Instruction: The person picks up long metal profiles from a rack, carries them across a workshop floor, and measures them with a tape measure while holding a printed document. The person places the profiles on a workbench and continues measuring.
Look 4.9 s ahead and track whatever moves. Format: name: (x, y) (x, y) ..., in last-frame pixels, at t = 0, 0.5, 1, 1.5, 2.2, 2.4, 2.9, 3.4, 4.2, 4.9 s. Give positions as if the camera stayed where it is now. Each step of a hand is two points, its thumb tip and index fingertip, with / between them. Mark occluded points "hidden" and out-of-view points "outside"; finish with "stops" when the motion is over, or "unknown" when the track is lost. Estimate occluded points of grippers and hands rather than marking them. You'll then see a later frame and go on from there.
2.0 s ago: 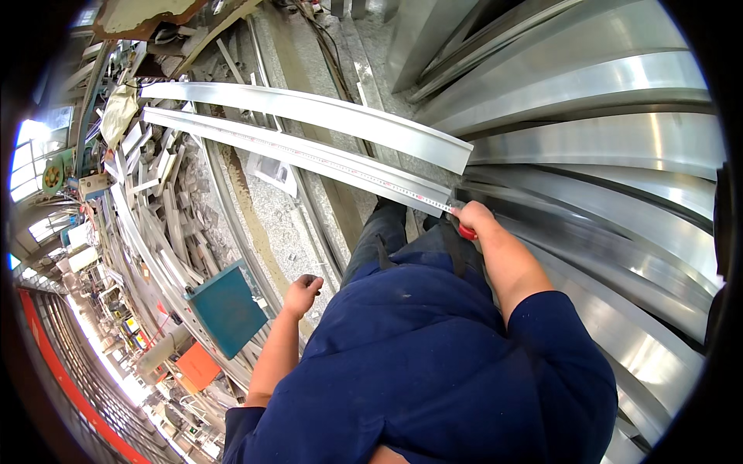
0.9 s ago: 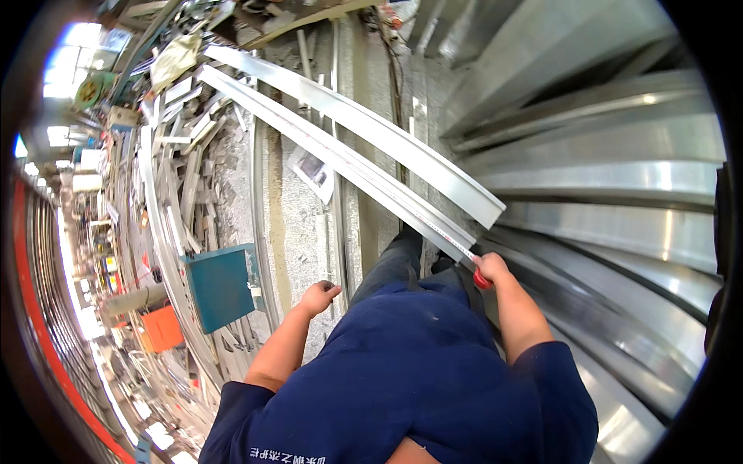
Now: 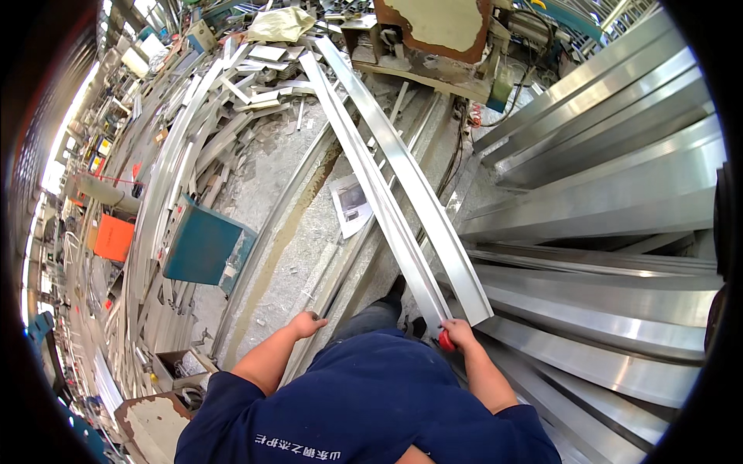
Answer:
red tape measure: (446, 341) (455, 350) (453, 351) (457, 351) (460, 333) (409, 303) (330, 283) (324, 295) (315, 314) (289, 340)
left hand: (325, 322)/(316, 322) (322, 328)/(314, 330) (324, 333)/(316, 336) (327, 331)/(319, 334) (352, 310)/(348, 314) (382, 282)/(393, 284) (342, 283)/(337, 287) (342, 270)/(324, 265) (321, 324)/(316, 317) (296, 350)/(290, 340)
right hand: (443, 323)/(441, 328) (450, 334)/(448, 339) (447, 337)/(446, 342) (449, 336)/(447, 340) (459, 315)/(457, 321) (424, 281)/(418, 287) (469, 331)/(480, 330) (470, 346)/(470, 349) (462, 333)/(462, 337) (455, 304)/(458, 305)

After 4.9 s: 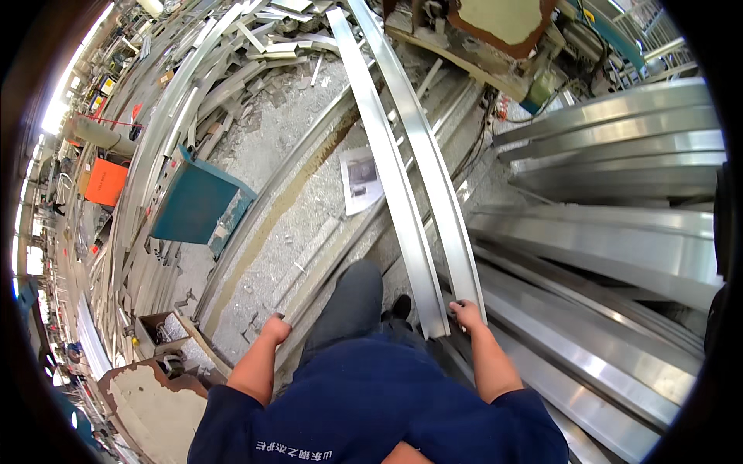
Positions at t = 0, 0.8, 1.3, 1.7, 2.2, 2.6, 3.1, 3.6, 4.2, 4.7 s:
red tape measure: (279, 317) (198, 219) (151, 133) (144, 194) (177, 232) (166, 225) (165, 145) (173, 131) (246, 52) (294, 46)
left hand: (285, 328)/(280, 316) (166, 241)/(164, 230) (153, 149)/(155, 134) (150, 210)/(148, 200) (182, 241)/(184, 233) (165, 230)/(170, 224) (164, 145)/(168, 149) (171, 132)/(175, 136) (244, 57)/(249, 58) (272, 56)/(273, 55)
right hand: (451, 303)/(453, 305) (587, 324)/(610, 302) (628, 356)/(642, 347) (630, 353)/(643, 343) (548, 282)/(563, 276) (464, 141)/(484, 152) (420, 124)/(431, 139) (424, 76)/(434, 92) (315, 162)/(325, 186) (258, 167)/(261, 182)

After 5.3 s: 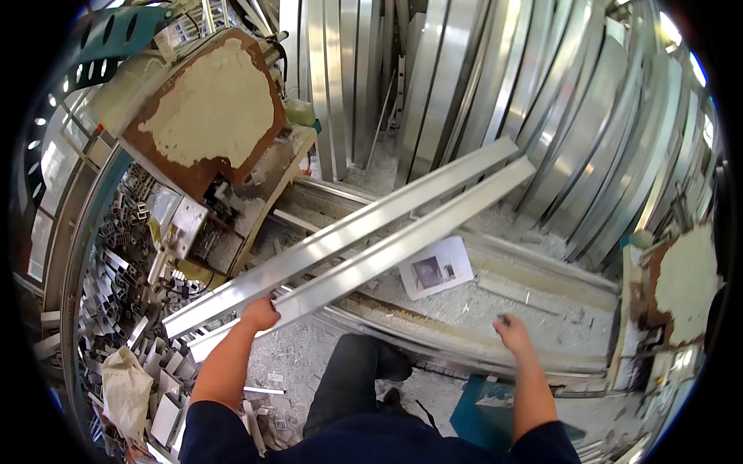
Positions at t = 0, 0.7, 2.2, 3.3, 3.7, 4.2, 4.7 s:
red tape measure: (271, 298) hidden (273, 388) hidden hidden hidden hidden
left hand: (275, 314)/(271, 302) (260, 422)/(255, 420) (286, 401)/(276, 394) (301, 360)/(301, 352) (283, 368)/(283, 362) (289, 361)/(288, 357) (304, 359)/(303, 357)
right hand: (496, 323)/(500, 318) (440, 428)/(440, 427) (462, 351)/(464, 353) (576, 314)/(546, 317) unknown

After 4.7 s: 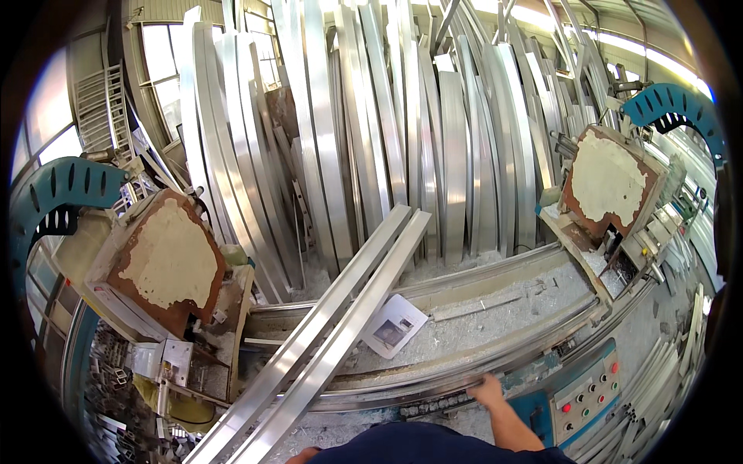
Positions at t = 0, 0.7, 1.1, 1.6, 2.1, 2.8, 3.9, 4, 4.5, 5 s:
red tape measure: hidden hidden hidden hidden hidden hidden (279, 383) (288, 387) (351, 403) (332, 451)
left hand: (327, 449)/(325, 449) (331, 439)/(329, 441) (327, 440)/(325, 443) (327, 461)/outside outside (317, 455)/(315, 454) (289, 393)/(283, 385) (297, 391)/(291, 385) (351, 411)/(351, 390) (340, 453)/(326, 440)
right hand: (470, 391)/(478, 381) (469, 428)/(471, 429) (471, 431)/(475, 436) (474, 432)/(478, 435) (476, 423)/(481, 424) (463, 428)/(464, 433) (468, 416)/(473, 418) (464, 415)/(469, 417) (365, 402)/(370, 397) (342, 437)/(343, 437)

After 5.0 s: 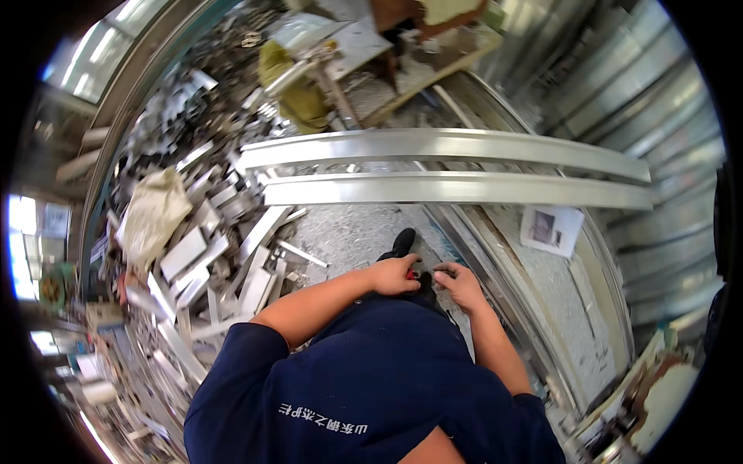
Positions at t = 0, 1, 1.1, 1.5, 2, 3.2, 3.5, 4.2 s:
red tape measure: (412, 275) (408, 322) (403, 339) (394, 365) (387, 361) (384, 367) (384, 364) (383, 374)
long aluminium profile: (464, 188) (441, 191) (442, 191) (458, 201) (458, 201) (473, 192) (471, 194) (479, 213)
left hand: (418, 287)/(419, 259) (326, 195)/(320, 173) (326, 193)/(317, 178) (328, 208)/(317, 203) (332, 204)/(325, 203) (336, 213)/(340, 196) (331, 224)/(342, 201) (332, 246)/(329, 211)
right hand: (437, 275)/(435, 272) (423, 306)/(419, 305) (421, 325)/(417, 323) (413, 357)/(410, 354) (404, 352)/(403, 351) (398, 353)/(397, 353) (399, 350)/(397, 351) (397, 360)/(398, 361)

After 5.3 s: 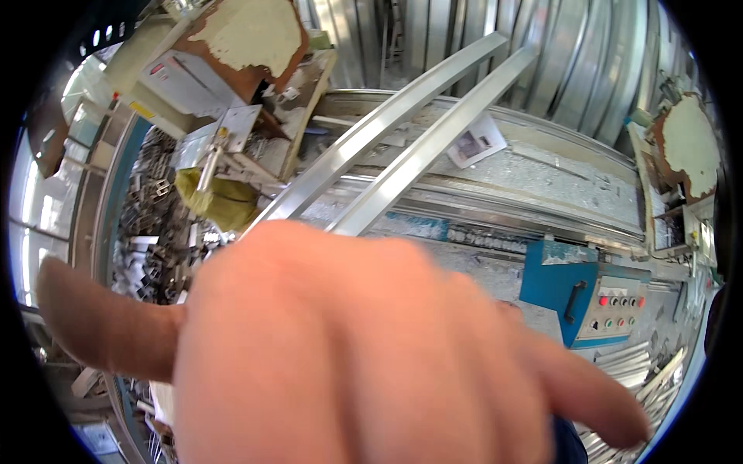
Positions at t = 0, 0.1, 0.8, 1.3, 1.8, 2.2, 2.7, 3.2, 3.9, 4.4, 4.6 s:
red tape measure: hidden hidden (487, 340) (486, 353) (481, 351) (486, 355) (479, 355) stops
right hand: (497, 302)/(495, 304) (499, 301)/(497, 303) (491, 322)/(489, 325) (481, 338)/(484, 342) (476, 334)/(480, 343) (481, 340)/(484, 348) (475, 339)/(478, 347) stops

